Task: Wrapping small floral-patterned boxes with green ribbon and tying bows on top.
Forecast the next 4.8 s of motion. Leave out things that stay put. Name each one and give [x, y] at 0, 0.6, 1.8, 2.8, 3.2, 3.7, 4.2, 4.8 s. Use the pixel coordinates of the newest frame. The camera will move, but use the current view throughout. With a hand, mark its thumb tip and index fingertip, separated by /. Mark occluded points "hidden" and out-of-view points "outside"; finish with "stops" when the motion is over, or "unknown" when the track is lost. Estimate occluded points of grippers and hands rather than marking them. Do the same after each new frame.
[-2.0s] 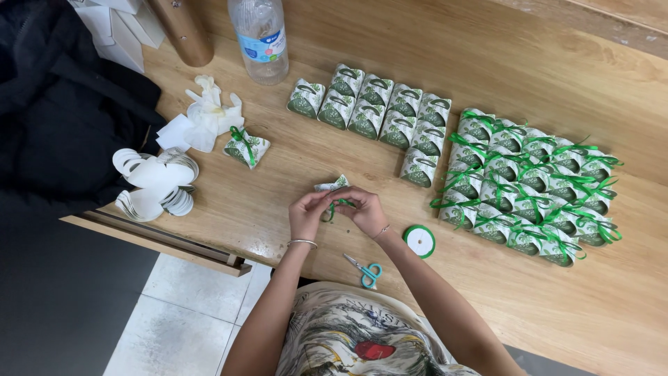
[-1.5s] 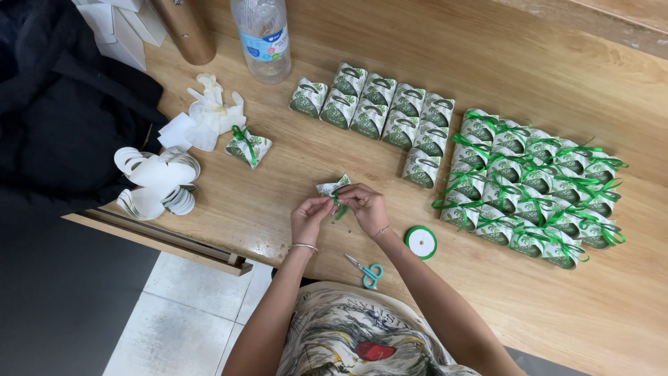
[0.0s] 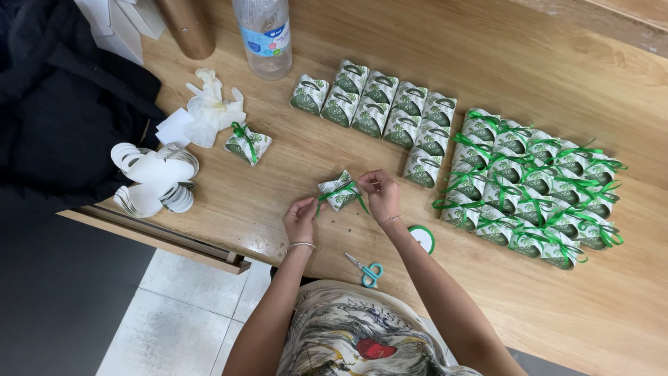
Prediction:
small green-and-white floral box: [338, 191] [338, 191] [342, 187] [335, 189] [337, 190] [339, 182] [341, 185] [335, 176]
green satin ribbon: [339, 190] [338, 190] [343, 188] [341, 190] [342, 190] [338, 180] [341, 185] [338, 175]
left hand: [316, 202]/[313, 199] [312, 198]/[309, 198] [334, 192]/[329, 188] [328, 208]/[324, 203] [331, 210]/[328, 204] [318, 180]/[312, 171] [331, 182]/[329, 181] [309, 176]/[313, 177]
right hand: [360, 182]/[362, 180] [364, 181]/[365, 180] [347, 221]/[348, 213] [355, 185]/[354, 177] [359, 178]/[357, 170] [361, 177]/[358, 174] [353, 180]/[353, 182] [367, 170]/[365, 172]

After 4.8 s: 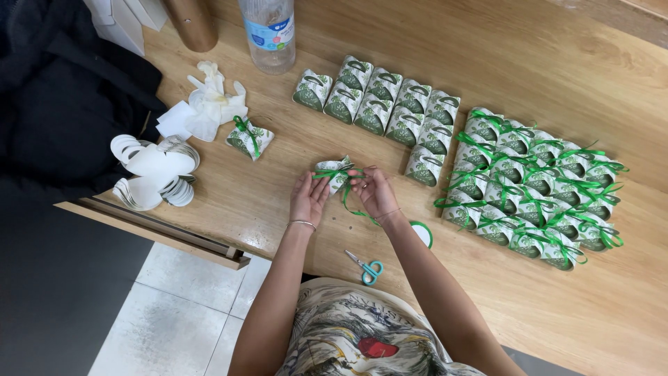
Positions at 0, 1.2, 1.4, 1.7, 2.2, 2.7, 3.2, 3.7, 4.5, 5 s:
green satin ribbon: [337, 173] [329, 173] [329, 173] [328, 174] [324, 176] [326, 175] [325, 175] [336, 166] [332, 166] [326, 161]
left hand: [307, 174]/[311, 175] [320, 199]/[307, 182] [316, 202]/[299, 187] [318, 186]/[313, 182] [320, 190]/[314, 190] [317, 195]/[315, 191] [317, 196]/[314, 193] [332, 173]/[329, 169] [325, 167]/[321, 165] [309, 159]/[304, 155]
right hand: [366, 169]/[365, 171] [364, 171]/[359, 163] [359, 187]/[360, 176] [333, 182]/[352, 159] [331, 179]/[328, 169] [329, 181]/[330, 170] [332, 179]/[330, 167] [348, 177]/[353, 167] [357, 188]/[359, 185] [337, 169]/[344, 155]

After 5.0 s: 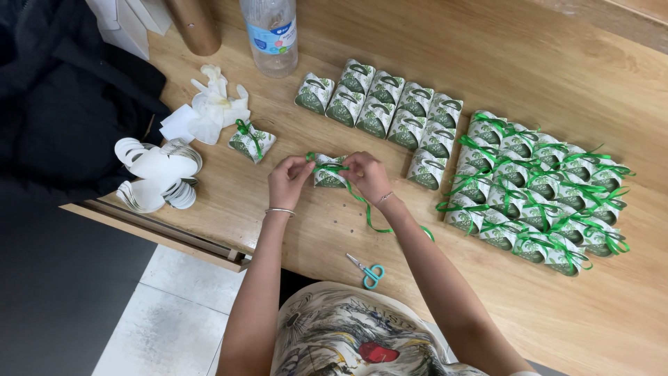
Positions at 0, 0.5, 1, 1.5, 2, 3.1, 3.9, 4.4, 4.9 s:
small green-and-white floral box: [329, 172] [328, 175] [329, 179] [327, 177] [329, 178] [334, 174] [323, 169] [321, 166] [316, 165]
green satin ribbon: [329, 167] [327, 170] [324, 174] [325, 174] [324, 178] [336, 175] [321, 163] [320, 161] [311, 164]
left hand: [312, 165]/[307, 161] [310, 160]/[307, 161] [301, 157]/[307, 162] [294, 161]/[301, 165] [295, 176]/[300, 176] [323, 182]/[322, 181] [313, 168]/[308, 170] [317, 167]/[310, 169] [305, 187]/[277, 167]
right hand: [340, 175]/[346, 160] [337, 167]/[336, 159] [339, 160]/[337, 152] [344, 162]/[348, 156] [360, 168]/[359, 158] [361, 262]/[365, 257] [367, 287]/[376, 274] [376, 285]/[382, 278] [374, 280]/[383, 274]

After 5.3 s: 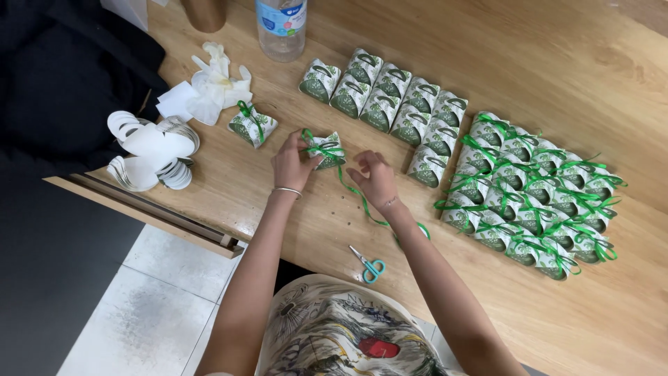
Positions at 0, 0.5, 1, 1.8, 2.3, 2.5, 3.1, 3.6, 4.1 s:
small green-and-white floral box: [327, 151] [338, 150] [350, 154] stops
green satin ribbon: [323, 149] [336, 145] [347, 152] [345, 152] [344, 153] [344, 153] [345, 153] [348, 151] [346, 147]
small teal-handled scissors: [367, 265] [367, 265] [369, 267] [383, 258] [368, 191] [362, 187] stops
left hand: [321, 159]/[304, 133] [336, 150]/[327, 139] [342, 183]/[326, 174] [342, 184]/[344, 182] [338, 188]/[336, 181] [337, 188]/[329, 182] [330, 186]/[315, 182] [331, 188]/[315, 182] [329, 193]/[314, 184]
right hand: [349, 171]/[358, 160] [350, 161]/[352, 156] [365, 257]/[372, 252] [390, 268]/[384, 270] [370, 198]/[385, 200] [364, 196]/[380, 196] [363, 188]/[371, 191] [358, 184]/[362, 191] [359, 192]/[377, 185]

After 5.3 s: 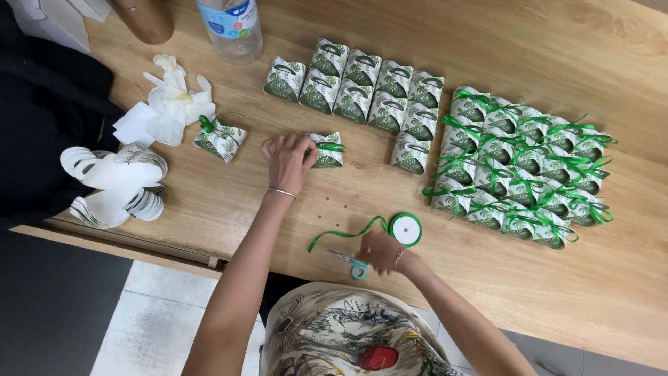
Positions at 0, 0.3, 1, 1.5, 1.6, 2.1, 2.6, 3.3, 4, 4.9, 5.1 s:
left hand: [316, 150]/[310, 150] [312, 154]/[309, 152] [316, 160]/[311, 160] [316, 157]/[312, 158] [316, 157]/[312, 158] [314, 164]/[313, 166] [313, 159]/[300, 140] [322, 150]/[315, 156] [325, 152]/[318, 156] [322, 171]/[312, 165] [324, 175]/[314, 170]
right hand: [358, 254]/[366, 258] [341, 141]/[336, 136] [326, 147]/[324, 144] [316, 158]/[320, 150] [317, 149]/[321, 145] [324, 140]/[324, 137] [335, 154]/[346, 153] [343, 154]/[345, 153] [365, 148]/[369, 150] [313, 144]/[323, 140] [315, 140]/[322, 137]

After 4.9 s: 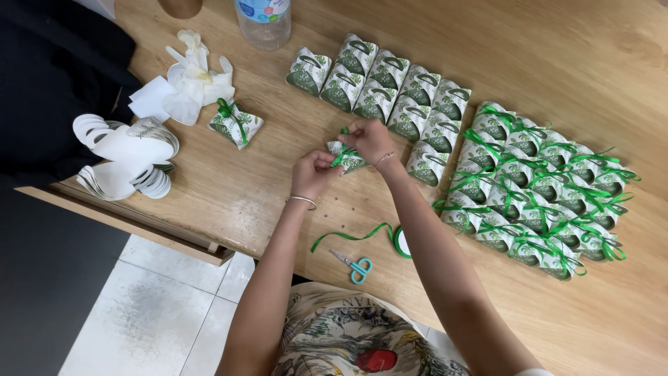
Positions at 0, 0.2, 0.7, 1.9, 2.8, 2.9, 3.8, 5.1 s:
small green-and-white floral box: [348, 155] [348, 155] [347, 157] [348, 155] [347, 155] [348, 156] [345, 152] [635, 289]
green satin ribbon: [343, 153] [343, 152] [343, 152] [341, 149] [341, 153] [341, 153] [340, 147] [642, 285]
left hand: [343, 168]/[334, 161] [344, 172]/[334, 165] [346, 175]/[331, 167] [315, 151]/[312, 144] [348, 184]/[348, 176] [349, 182]/[349, 176] [315, 162]/[301, 148] [340, 219]/[340, 216]
right hand: [339, 140]/[349, 136] [341, 136]/[349, 134] [342, 134]/[349, 134] [350, 155]/[353, 130] [346, 149]/[356, 149] [344, 149]/[355, 146] [362, 147]/[362, 129] [660, 294]/[663, 292]

